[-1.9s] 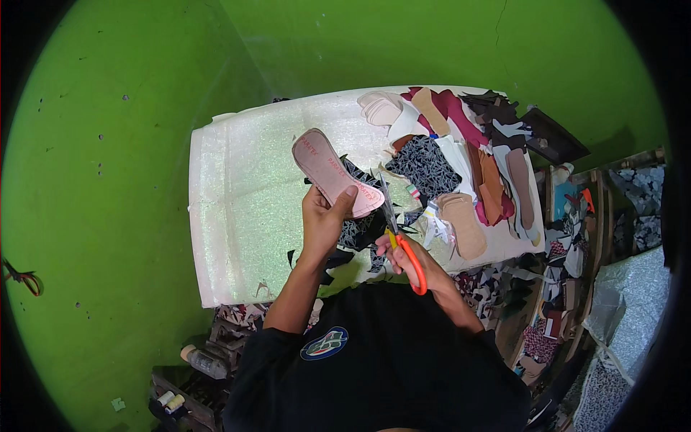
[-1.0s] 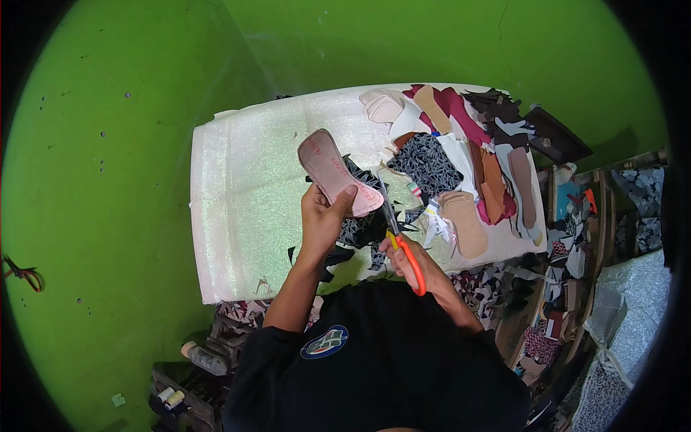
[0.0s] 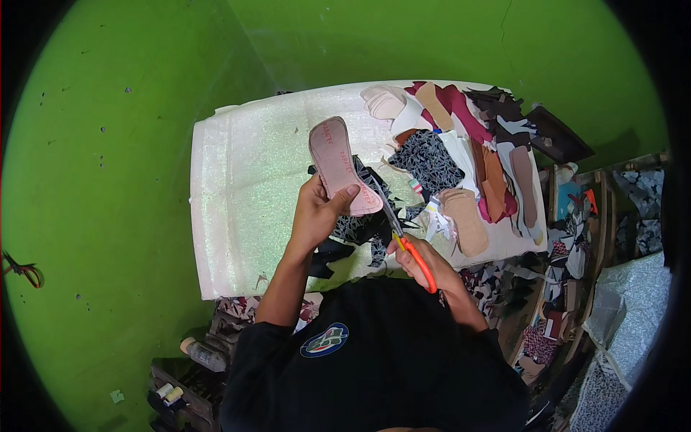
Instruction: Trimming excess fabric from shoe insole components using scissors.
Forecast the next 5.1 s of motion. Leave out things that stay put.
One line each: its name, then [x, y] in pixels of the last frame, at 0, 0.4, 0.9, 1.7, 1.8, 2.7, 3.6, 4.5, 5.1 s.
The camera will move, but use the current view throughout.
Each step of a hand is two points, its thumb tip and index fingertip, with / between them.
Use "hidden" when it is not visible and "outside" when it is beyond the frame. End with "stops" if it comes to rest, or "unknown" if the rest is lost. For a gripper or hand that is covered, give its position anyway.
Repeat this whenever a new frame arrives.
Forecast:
pink insole with patterned fabric: [340, 170] [342, 170] [345, 173] [352, 176] [350, 177] [359, 185] [362, 190] [342, 183] [342, 183]
orange and yellow handled scissors: [399, 234] [400, 238] [402, 239] [399, 238] [398, 238] [400, 239] [401, 245] [393, 241] [386, 238]
left hand: [354, 187]/[352, 176] [354, 191]/[351, 176] [357, 192]/[354, 178] [365, 201]/[363, 188] [367, 197]/[363, 185] [374, 208]/[373, 190] [378, 215]/[379, 194] [358, 207]/[350, 177] [359, 208]/[343, 165]
right hand: [403, 252]/[394, 252] [397, 259]/[403, 260] [396, 261]/[406, 259] [395, 259]/[403, 259] [395, 257]/[403, 259] [413, 249]/[392, 262] [411, 257]/[390, 257] [409, 263]/[383, 258] [390, 253]/[372, 250]

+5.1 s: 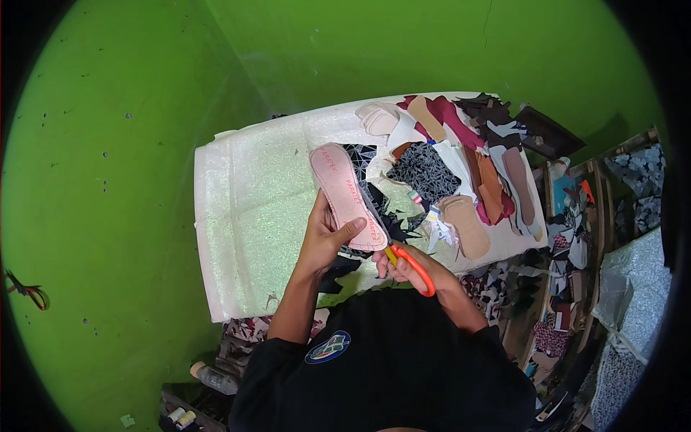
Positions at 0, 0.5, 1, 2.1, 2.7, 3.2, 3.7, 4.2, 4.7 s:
pink insole with patterned fabric: [347, 199] [337, 196] [337, 198] [279, 220] [290, 243] [293, 242] [287, 236] [268, 223] [262, 225]
orange and yellow handled scissors: [392, 247] [381, 245] [379, 249] [378, 263] [356, 242] [359, 246] [349, 241] [339, 244] [329, 278]
left hand: [365, 220]/[346, 181] [353, 220]/[334, 179] [354, 221]/[337, 183] [298, 240]/[278, 204] [308, 253]/[303, 236] [289, 244]/[284, 225] [280, 233]/[275, 218] [264, 215]/[261, 198] [257, 213]/[255, 194]
right hand: [397, 261]/[379, 260] [382, 259]/[367, 257] [384, 259]/[364, 261] [360, 294]/[359, 287] [323, 261]/[338, 252] [327, 264]/[340, 257] [319, 259]/[335, 251] [330, 260]/[329, 260] [331, 298]/[328, 298]

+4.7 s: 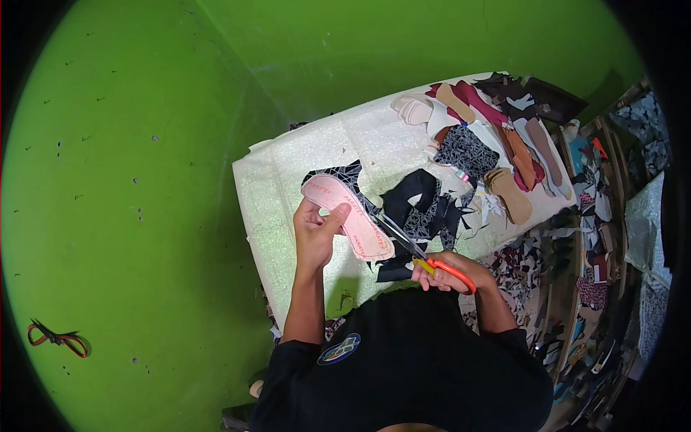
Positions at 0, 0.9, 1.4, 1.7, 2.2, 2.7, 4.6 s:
pink insole with patterned fabric: [351, 217] [376, 235] [377, 244] [380, 244] [407, 236] [435, 224] [443, 204]
orange and yellow handled scissors: [421, 257] [421, 271] [422, 276] [425, 275] [452, 263] [476, 249] [514, 207]
left hand: [345, 206]/[338, 189] [373, 226]/[365, 206] [373, 234]/[364, 215] [377, 234]/[367, 216] [404, 226]/[390, 207] [431, 213]/[419, 197] [435, 196]/[418, 183]
right hand: [432, 273]/[418, 278] [418, 278]/[406, 285] [418, 279]/[402, 284] [430, 277]/[405, 289] [458, 265]/[430, 283] [488, 247]/[456, 271] [535, 223]/[499, 229]

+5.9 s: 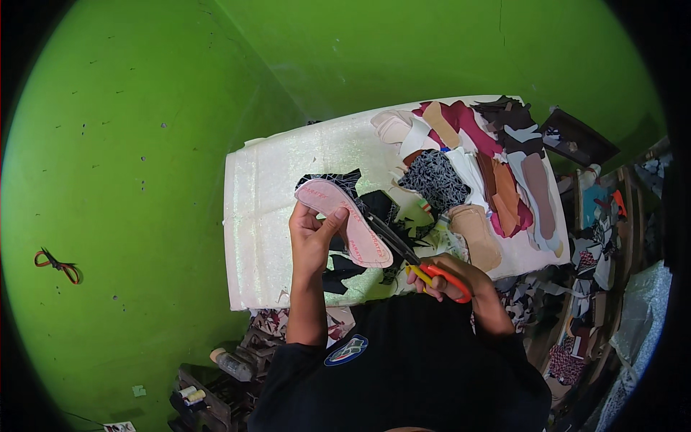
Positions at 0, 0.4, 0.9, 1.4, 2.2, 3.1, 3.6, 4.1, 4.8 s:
pink insole with patterned fabric: [349, 220] [359, 216] [373, 219] [376, 222] [380, 224] [376, 225] [381, 230] stops
left hand: [341, 210]/[330, 192] [354, 206]/[343, 187] [370, 208]/[359, 189] [374, 210]/[363, 192] [375, 211]/[365, 192] [374, 214]/[362, 195] [379, 218]/[369, 197] [381, 219]/[372, 198] [378, 223]/[373, 203]
right hand: [429, 279]/[413, 282] [413, 275]/[408, 273] [411, 266]/[403, 269] [409, 269]/[402, 274] [421, 271]/[400, 275] [421, 276]/[396, 273] [421, 273]/[394, 262] [424, 275]/[394, 260] [421, 286]/[396, 267]

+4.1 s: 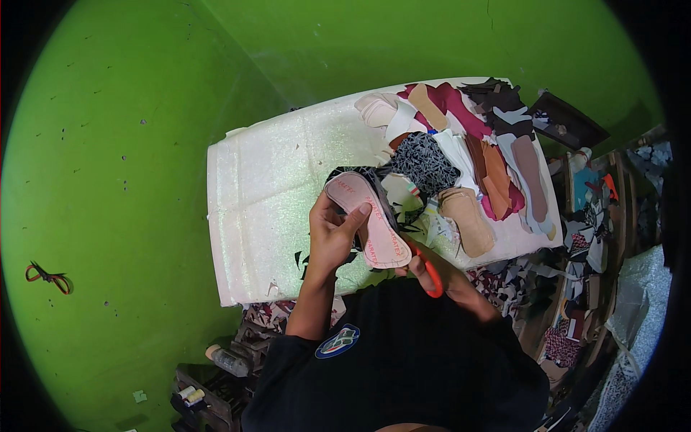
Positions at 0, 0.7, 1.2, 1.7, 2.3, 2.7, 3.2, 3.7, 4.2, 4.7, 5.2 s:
orange and yellow handled scissors: [411, 248] [406, 247] [408, 248] [405, 241] [402, 241] [400, 237] [399, 236] [398, 241] [442, 222] [413, 210] [404, 210]
right hand: [416, 264]/[384, 248] [414, 275]/[387, 255] [402, 266]/[389, 253] [407, 265]/[386, 247] [410, 267]/[394, 258] [410, 265]/[394, 255] [418, 264]/[397, 256] [413, 276]/[396, 261] [411, 256]/[417, 237] [393, 238]/[408, 225] [394, 238]/[408, 221]

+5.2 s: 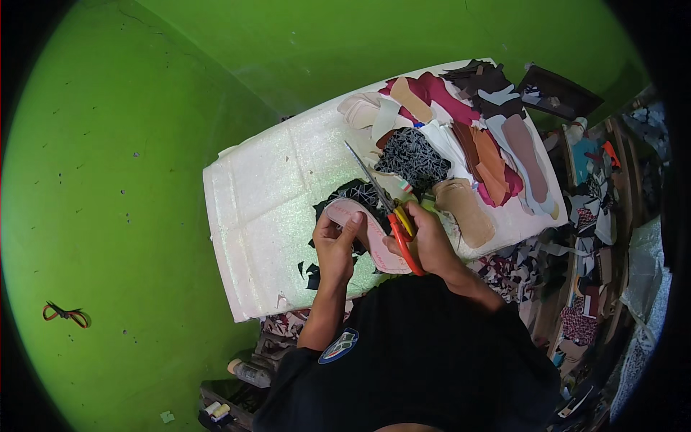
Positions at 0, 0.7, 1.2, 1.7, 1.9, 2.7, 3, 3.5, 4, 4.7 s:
pink insole with patterned fabric: [370, 232] [357, 236] [350, 232] [363, 233] [368, 234] [371, 237] [371, 239] [369, 243] [370, 243] [367, 248]
orange and yellow handled scissors: [392, 213] [409, 231] [415, 252] [402, 242] [397, 239] stops
left hand: [357, 216]/[351, 205] [338, 212]/[337, 206] [332, 207]/[328, 199] [348, 208]/[347, 200] [351, 208]/[349, 200] [355, 208]/[354, 203] [355, 212]/[353, 206] [356, 214]/[353, 206] [358, 213]/[354, 206] [362, 217]/[354, 204]
right hand: [384, 242]/[397, 223] [406, 259]/[406, 242] [418, 271]/[418, 267] [405, 263]/[409, 261] [399, 259]/[404, 258] [396, 255]/[403, 255] [400, 260]/[407, 252] [399, 255]/[401, 256] [398, 259]/[397, 252] [398, 258]/[411, 255]

